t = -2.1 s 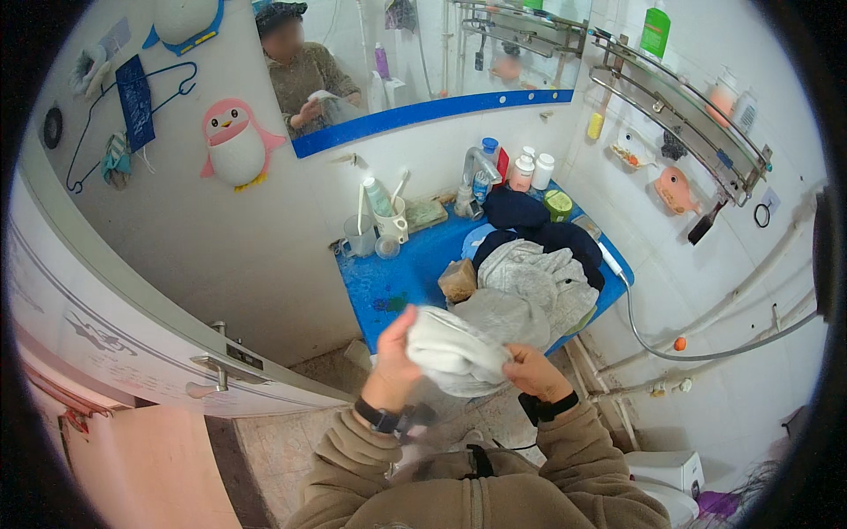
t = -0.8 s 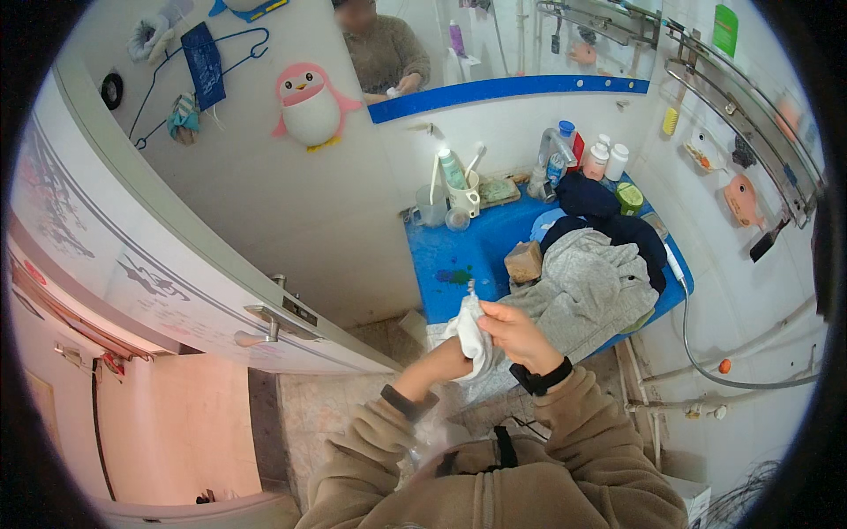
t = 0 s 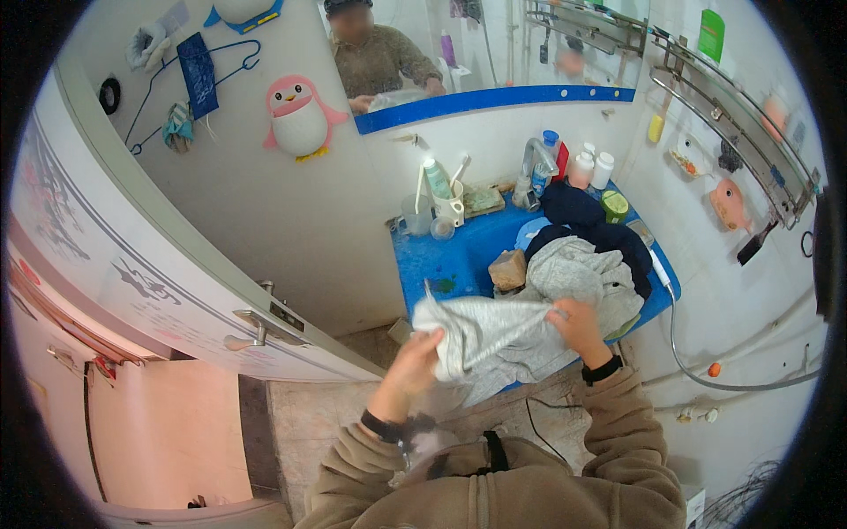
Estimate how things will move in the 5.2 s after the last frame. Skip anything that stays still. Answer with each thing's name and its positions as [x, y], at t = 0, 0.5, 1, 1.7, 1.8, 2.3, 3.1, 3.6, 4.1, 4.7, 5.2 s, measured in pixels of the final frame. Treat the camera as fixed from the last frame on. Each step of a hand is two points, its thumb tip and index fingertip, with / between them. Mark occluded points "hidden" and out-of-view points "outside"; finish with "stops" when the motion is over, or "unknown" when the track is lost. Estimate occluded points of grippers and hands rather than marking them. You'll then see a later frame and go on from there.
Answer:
light grey sweatpants: [543, 315] [520, 333] [522, 336] [542, 310] [535, 318] [534, 318] [547, 298] [542, 311] [541, 315] [541, 313] [549, 315]
brown soap block: [508, 270] [504, 271] [502, 261] [463, 345] [446, 379] [445, 397] [482, 323] [475, 351] [460, 371] [538, 372] [487, 350]
left hand: [435, 331]/[449, 321] [449, 376]/[453, 373] [454, 385]/[457, 389] [443, 356]/[476, 356] [441, 357]/[475, 357] [441, 355]/[475, 356] [453, 358]/[483, 362] [453, 360]/[480, 363] [455, 361]/[481, 365] [463, 370]/[471, 371] [482, 409]/[480, 408]
right hand: [547, 321]/[550, 316] [524, 293]/[504, 262] [505, 266]/[502, 235] [486, 364]/[484, 323] [468, 395]/[453, 358] [469, 409]/[450, 372] [498, 339]/[497, 304] [494, 376]/[494, 334] [474, 396]/[484, 349] [554, 376]/[560, 349] [500, 365]/[492, 333]

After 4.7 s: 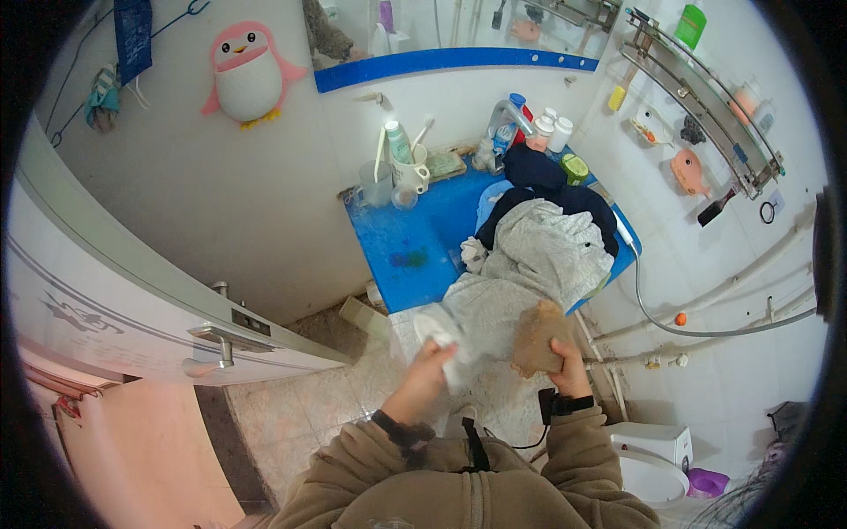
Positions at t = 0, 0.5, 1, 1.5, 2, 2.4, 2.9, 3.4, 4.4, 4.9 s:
brown soap block: [539, 339] [480, 324] [468, 361] [487, 305] [502, 325] [571, 372] [563, 363] [483, 287] [549, 353] [586, 371]
left hand: [451, 347]/[457, 347] [471, 383]/[467, 382] [480, 386]/[474, 387] [480, 388]/[474, 390] [480, 397]/[475, 391] [485, 388]/[492, 363] [429, 329]/[458, 324] [438, 337]/[467, 337] [483, 384]/[476, 356] [438, 327]/[467, 327]
right hand: [552, 340]/[547, 313] [487, 336]/[478, 304] [476, 375]/[471, 337] [492, 326]/[487, 287] [502, 331]/[502, 295] [600, 376]/[580, 351] [555, 380]/[571, 340] [485, 305]/[493, 268] [575, 352]/[558, 333] [586, 386]/[607, 348]

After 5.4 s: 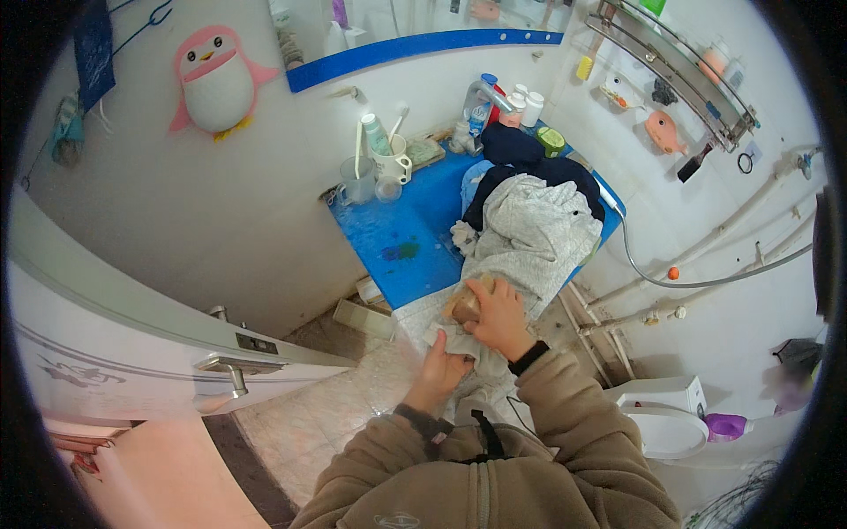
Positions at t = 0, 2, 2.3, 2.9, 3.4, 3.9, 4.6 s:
light grey sweatpants: [519, 258] [510, 254] [496, 261] [521, 270] [517, 252] [489, 276] [470, 274]
brown soap block: [467, 303] [472, 291] [556, 312] [540, 261] [557, 145] [595, 229] [470, 314]
left hand: [440, 330]/[464, 325] [434, 346]/[436, 332] [401, 385]/[405, 363] [256, 449]/[238, 405] [254, 442]/[237, 410] [408, 407]/[396, 398] [399, 393]/[389, 393]
right hand: [470, 324]/[470, 287] [492, 305]/[474, 274] [573, 309]/[562, 282] [561, 261]/[541, 250] [585, 150]/[563, 139] [601, 230]/[596, 219] [487, 319]/[471, 297]

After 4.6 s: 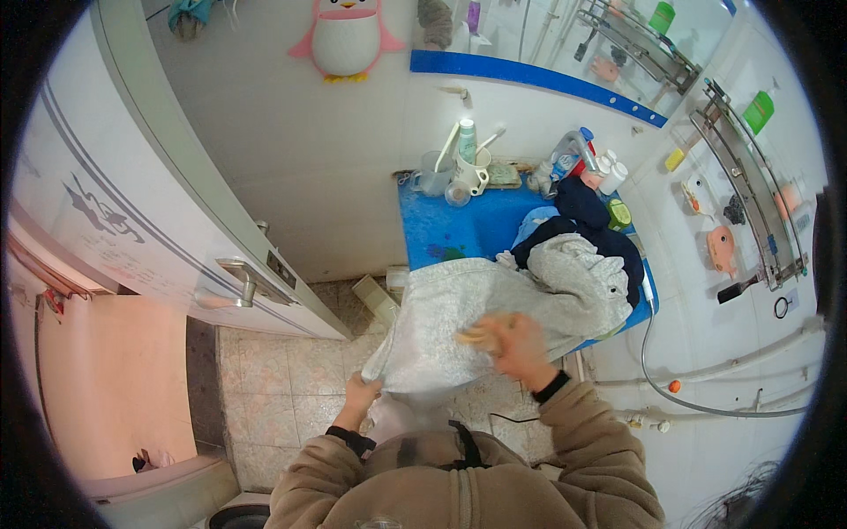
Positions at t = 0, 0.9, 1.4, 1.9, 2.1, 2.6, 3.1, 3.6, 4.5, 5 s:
light grey sweatpants: [496, 302] [487, 313] [471, 315] [461, 328] [461, 328] [472, 325] [542, 296] [562, 282] [565, 304] [538, 311]
brown soap block: [480, 336] [543, 314] [521, 303] [443, 279] [457, 268] [469, 293] [503, 341] [640, 356] [653, 343] [615, 252]
left hand: [380, 379]/[372, 375] [343, 392]/[342, 379] [326, 402]/[327, 397] [343, 399]/[348, 393] [348, 398]/[350, 393] [363, 373]/[359, 363] [460, 337]/[463, 327] [594, 280]/[581, 265] [564, 339]/[561, 327] [497, 312]/[483, 315]
right hand: [493, 347]/[489, 321] [530, 334]/[544, 305] [509, 321]/[519, 289] [453, 295]/[451, 267] [460, 289]/[459, 255] [473, 312]/[476, 276] [506, 352]/[515, 310] [648, 368]/[633, 348] [665, 350]/[649, 335] [614, 262]/[622, 235]

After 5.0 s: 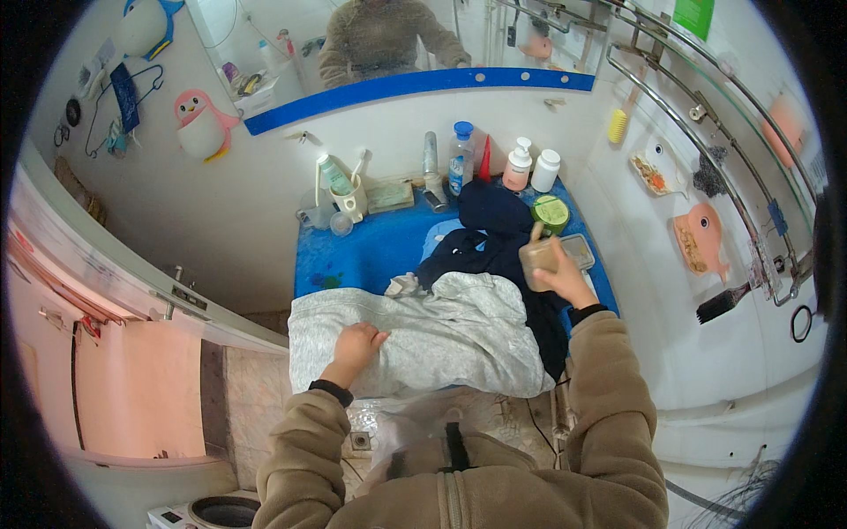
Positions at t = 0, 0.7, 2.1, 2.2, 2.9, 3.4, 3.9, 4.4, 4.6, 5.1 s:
light grey sweatpants: [423, 337] [406, 353] [405, 349] [407, 346] [378, 353] [364, 340] [367, 351] stops
brown soap block: [539, 263] [511, 255] [511, 255] [509, 253] [507, 290] [367, 363] [488, 333] [487, 349] [436, 357] [497, 345]
left hand: [384, 336]/[373, 338] [320, 367]/[331, 361] [377, 398]/[380, 394] [376, 397]/[379, 394] [370, 403]/[374, 390] [338, 390]/[340, 385] stops
right hand: [537, 276]/[552, 240] [506, 331]/[520, 306] [494, 315]/[502, 275] [505, 272]/[529, 232] [501, 311]/[521, 256] [363, 381]/[367, 343] [471, 354]/[489, 308] [469, 371]/[484, 332] [418, 368]/[437, 336] [472, 362]/[502, 326]

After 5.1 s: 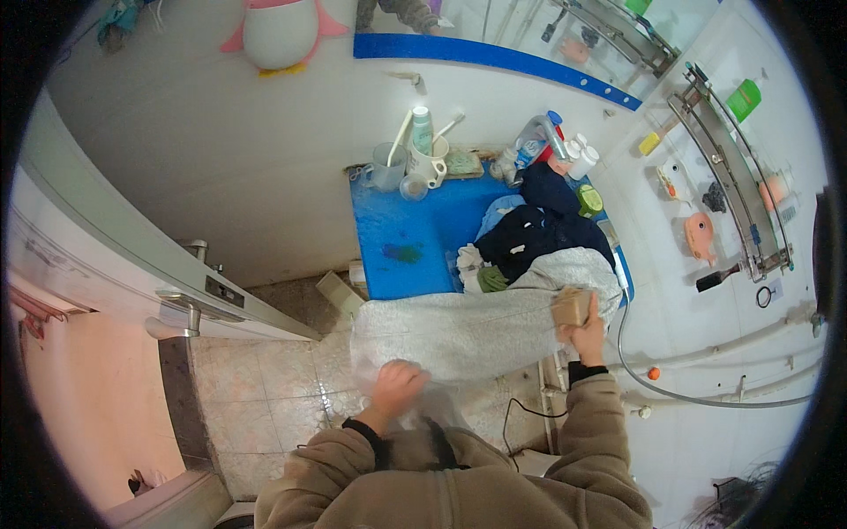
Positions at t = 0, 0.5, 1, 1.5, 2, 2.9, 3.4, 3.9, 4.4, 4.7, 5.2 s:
light grey sweatpants: [479, 328] [500, 309] [495, 317] [472, 313] [467, 336] [492, 321] [517, 312] [477, 332] [472, 335] [462, 309] [435, 297]
brown soap block: [572, 309] [450, 313] [415, 323] [429, 351] [476, 312] [499, 243] stops
left hand: [420, 381]/[425, 376] [419, 382]/[426, 375] [426, 387]/[432, 377] [426, 384]/[432, 376] [422, 381]/[431, 375] [485, 377]/[476, 344] [537, 354]/[524, 310] [390, 350]/[405, 329] [370, 343]/[388, 331] [322, 283]/[342, 274] [458, 362]/[443, 353]
right hand: [558, 326]/[580, 293] [465, 332]/[454, 291] [434, 331]/[411, 297] [438, 367]/[426, 330] [477, 327]/[470, 300] [577, 268]/[591, 238] [605, 278]/[603, 268] [548, 335]/[552, 299] [548, 306]/[541, 296] [561, 263]/[540, 260] [514, 310]/[512, 295]

